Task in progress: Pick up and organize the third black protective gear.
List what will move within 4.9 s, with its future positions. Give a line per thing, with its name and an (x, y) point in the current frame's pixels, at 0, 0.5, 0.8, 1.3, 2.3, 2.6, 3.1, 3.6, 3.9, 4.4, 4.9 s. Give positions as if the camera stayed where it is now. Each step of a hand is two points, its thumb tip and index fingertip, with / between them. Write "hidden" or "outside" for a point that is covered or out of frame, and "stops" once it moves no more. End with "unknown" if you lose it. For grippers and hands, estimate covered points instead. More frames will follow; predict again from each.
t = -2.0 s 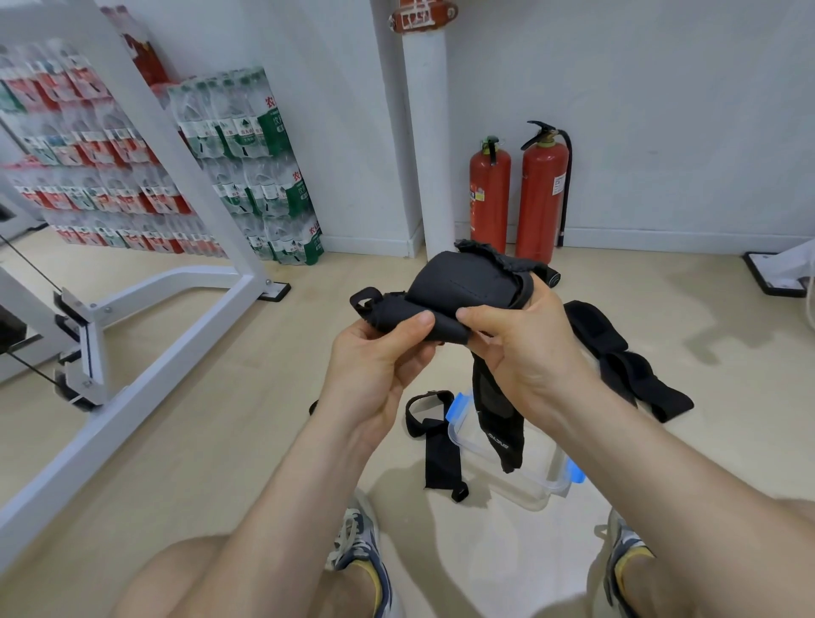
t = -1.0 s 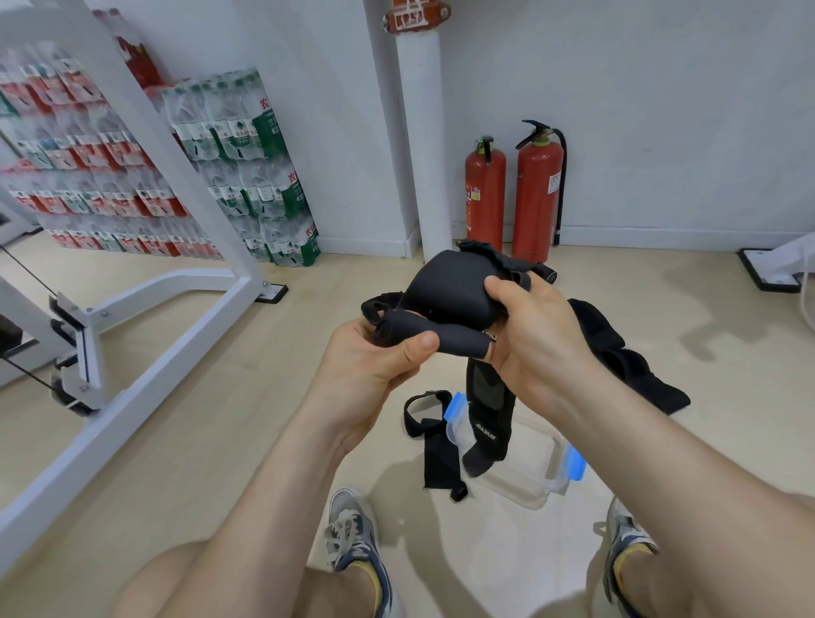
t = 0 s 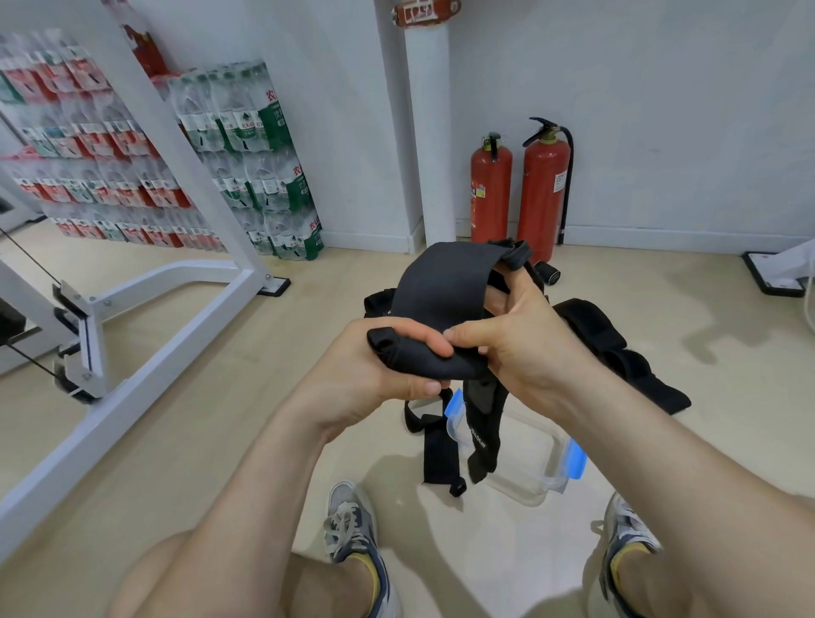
black wrist wrap with white logo: (443, 312) (445, 303) (440, 307) (441, 323) (426, 330) (431, 323) (431, 333) (504, 333) (552, 378) (595, 429) (575, 385)
left hand: (438, 392)/(450, 357) (457, 341)/(425, 321) (439, 323)/(409, 326) (441, 356)/(423, 328) (422, 322)/(405, 330) (438, 370)/(422, 307) (438, 321)/(419, 315) (415, 374)/(432, 408) (479, 428)/(486, 432) (484, 365)/(454, 337) (519, 409)/(515, 285)
right hand: (446, 343)/(457, 258) (458, 332)/(464, 249) (439, 347)/(451, 260) (445, 325)/(443, 283) (428, 330)/(422, 290) (445, 320)/(436, 294) (435, 305)/(436, 315) (508, 285)/(537, 286) (574, 368)/(543, 352) (623, 409)/(584, 361) (584, 343)/(547, 317)

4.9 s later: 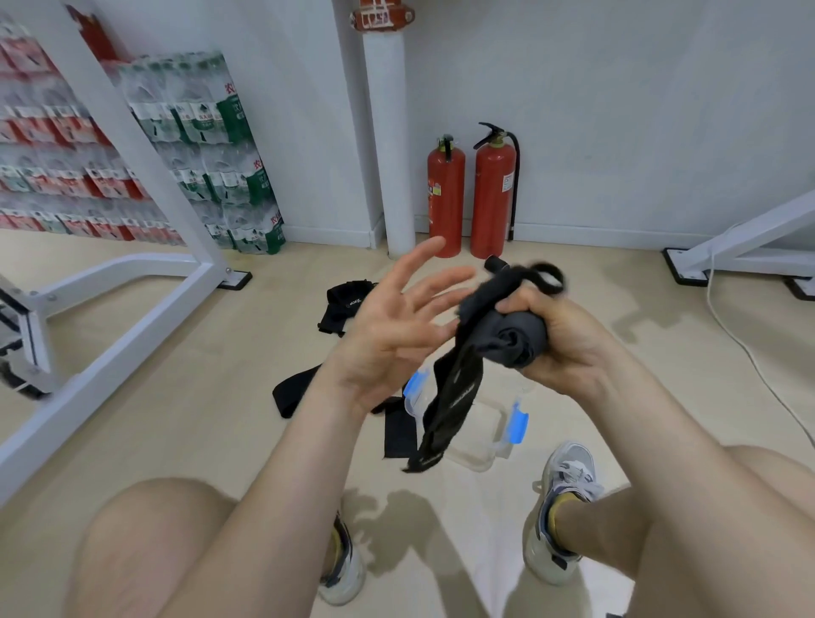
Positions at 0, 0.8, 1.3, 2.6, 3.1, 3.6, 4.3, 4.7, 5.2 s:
black wrist wrap with white logo: (490, 338) (460, 342) (417, 356) (385, 336) (396, 336) (403, 332) (395, 337) (395, 323) (394, 326)
left hand: (446, 355)/(446, 261) (400, 360)/(391, 349) (404, 337)/(408, 314) (383, 355)/(379, 309) (386, 361)/(394, 332) (392, 352)/(396, 329) (389, 326)/(374, 315) (396, 323)/(387, 300) (398, 317)/(380, 314)
right hand: (495, 304)/(471, 286) (468, 319)/(463, 309) (423, 360)/(424, 336) (414, 326)/(403, 309) (403, 318)/(403, 291) (417, 320)/(408, 297) (422, 335)/(386, 310) (410, 311)/(396, 302) (417, 307)/(395, 294)

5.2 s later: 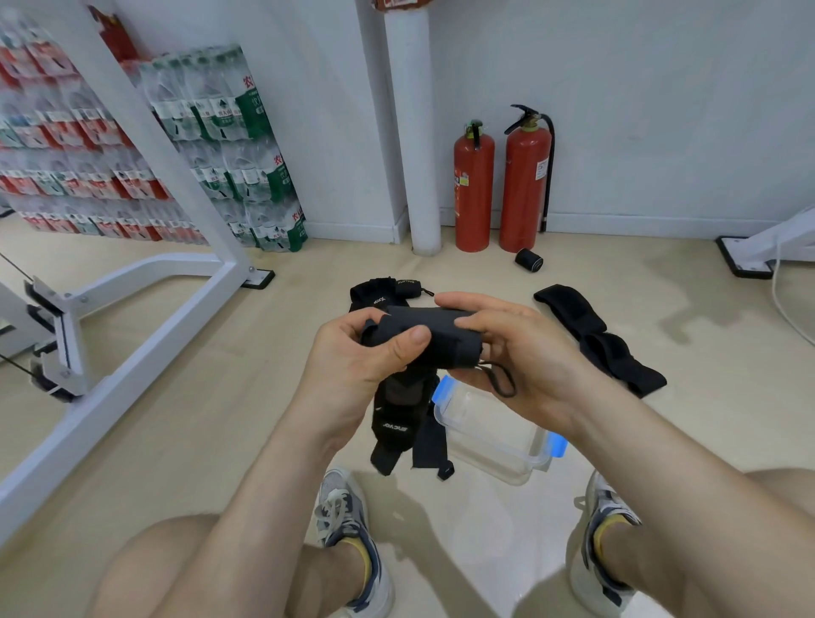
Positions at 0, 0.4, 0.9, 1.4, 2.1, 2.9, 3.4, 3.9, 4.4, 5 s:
black wrist wrap with white logo: (430, 344) (438, 353) (429, 360) (450, 347) (453, 344) (447, 316) (447, 306) (448, 287) (442, 282) (430, 312)
left hand: (437, 335)/(415, 331) (430, 328)/(425, 314) (428, 325)/(419, 333) (449, 358)/(435, 315) (431, 320)/(433, 356) (434, 288)/(426, 269) (439, 285)/(437, 274) (437, 283)/(398, 266) (435, 283)/(432, 294) (451, 290)/(450, 306)
right hand: (457, 320)/(431, 305) (430, 319)/(437, 288) (426, 344)/(425, 318) (458, 311)/(442, 317) (432, 323)/(454, 291) (449, 311)/(438, 252) (449, 294)/(438, 258) (469, 255)/(449, 252) (447, 280)/(455, 245) (447, 293)/(444, 279)

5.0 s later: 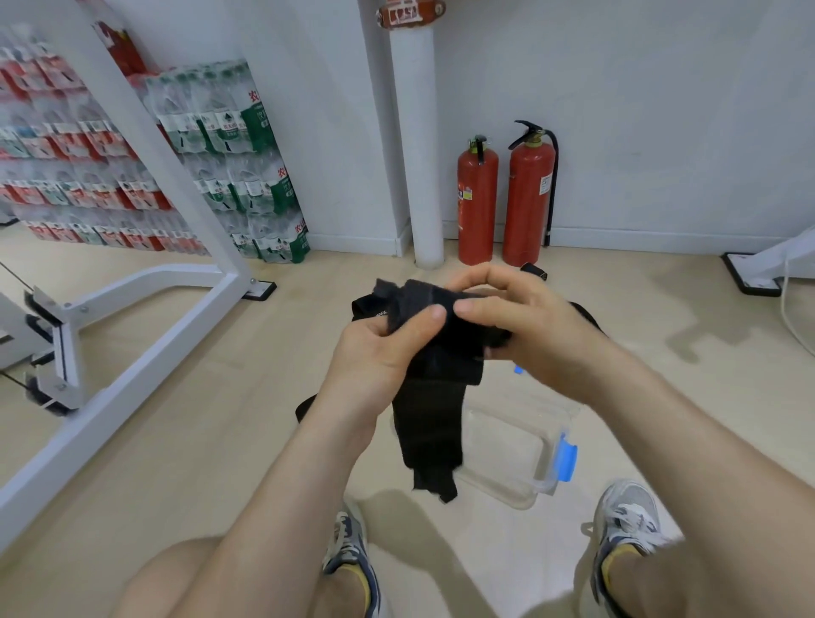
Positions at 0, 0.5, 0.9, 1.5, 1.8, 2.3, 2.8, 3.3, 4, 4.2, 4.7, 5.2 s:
black wrist wrap with white logo: (436, 338) (483, 335) (486, 310) (456, 319) (482, 293) (483, 336) (465, 339) (449, 362) (450, 354) (449, 352) (438, 341) (449, 360)
left hand: (458, 315)/(456, 331) (468, 397)/(465, 373) (478, 352)/(447, 379) (452, 370)/(413, 401) (429, 385)/(398, 392) (402, 417)/(429, 393) (472, 361)/(474, 340) (456, 313)/(468, 322) (460, 316)/(460, 324) (449, 313)/(448, 315) (432, 316)/(417, 283) (436, 354)/(443, 293)
right hand: (454, 319)/(450, 303) (491, 344)/(468, 298) (472, 311)/(491, 264) (463, 317)/(477, 272) (487, 299)/(513, 251) (490, 321)/(498, 282) (452, 339)/(449, 287) (436, 353)/(427, 293) (441, 374)/(426, 319) (438, 367)/(436, 285) (436, 359)/(423, 354) (451, 298)/(436, 321)

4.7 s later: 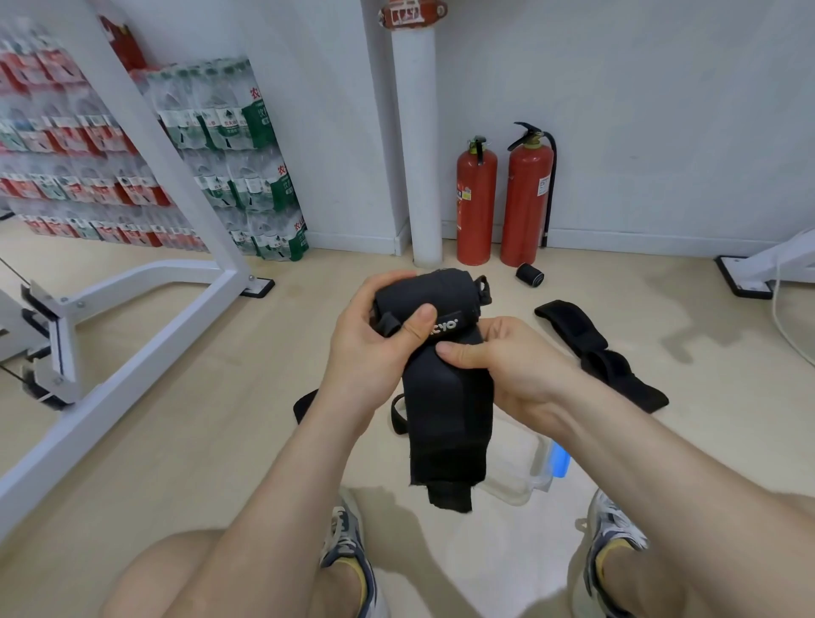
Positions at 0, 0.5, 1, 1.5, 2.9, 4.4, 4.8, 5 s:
black wrist wrap with white logo: (439, 334) (450, 352) (487, 321) (459, 349) (420, 362) (435, 348) (429, 350) (436, 353)
left hand: (433, 310)/(420, 277) (437, 347)/(445, 287) (436, 341)/(424, 259) (436, 359)/(458, 348) (418, 318)/(422, 328) (421, 313)/(442, 304) (408, 287)/(417, 317) (419, 291)/(415, 297)
right hand: (437, 352)/(424, 347) (453, 292)/(437, 314) (493, 269)/(476, 276) (461, 322)/(446, 299) (423, 384)/(420, 329) (441, 372)/(420, 324) (435, 375)/(415, 313) (451, 380)/(427, 327)

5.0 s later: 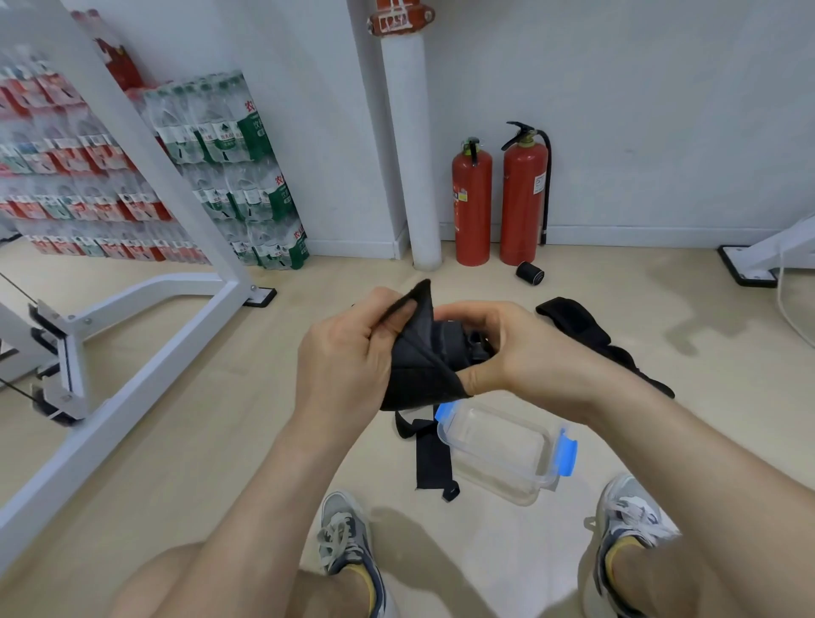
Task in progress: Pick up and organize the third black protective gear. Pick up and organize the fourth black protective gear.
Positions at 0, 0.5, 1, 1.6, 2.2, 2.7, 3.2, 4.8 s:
black wrist wrap with white logo: (428, 357) (445, 365) (424, 343) (444, 346) (507, 338) (512, 407) (465, 315) hidden
black wrist wrap with yellow logo: (430, 449) (430, 449) (430, 449) (430, 449) (430, 449) (430, 449) (430, 449) (505, 593)
left hand: (407, 297)/(404, 303) (425, 320)/(440, 321) (417, 332)/(409, 314) (458, 319)/(434, 311) (518, 300)/(489, 314) (498, 368)/(508, 393) (428, 358)/(434, 350) (559, 528)/(579, 580)
right hand: (443, 384)/(418, 332) (447, 344)/(422, 333) (434, 355)/(429, 310) (451, 360)/(438, 319) (512, 331)/(487, 310) (518, 372)/(517, 389) (462, 343)/(468, 331) (446, 391)/(433, 395)

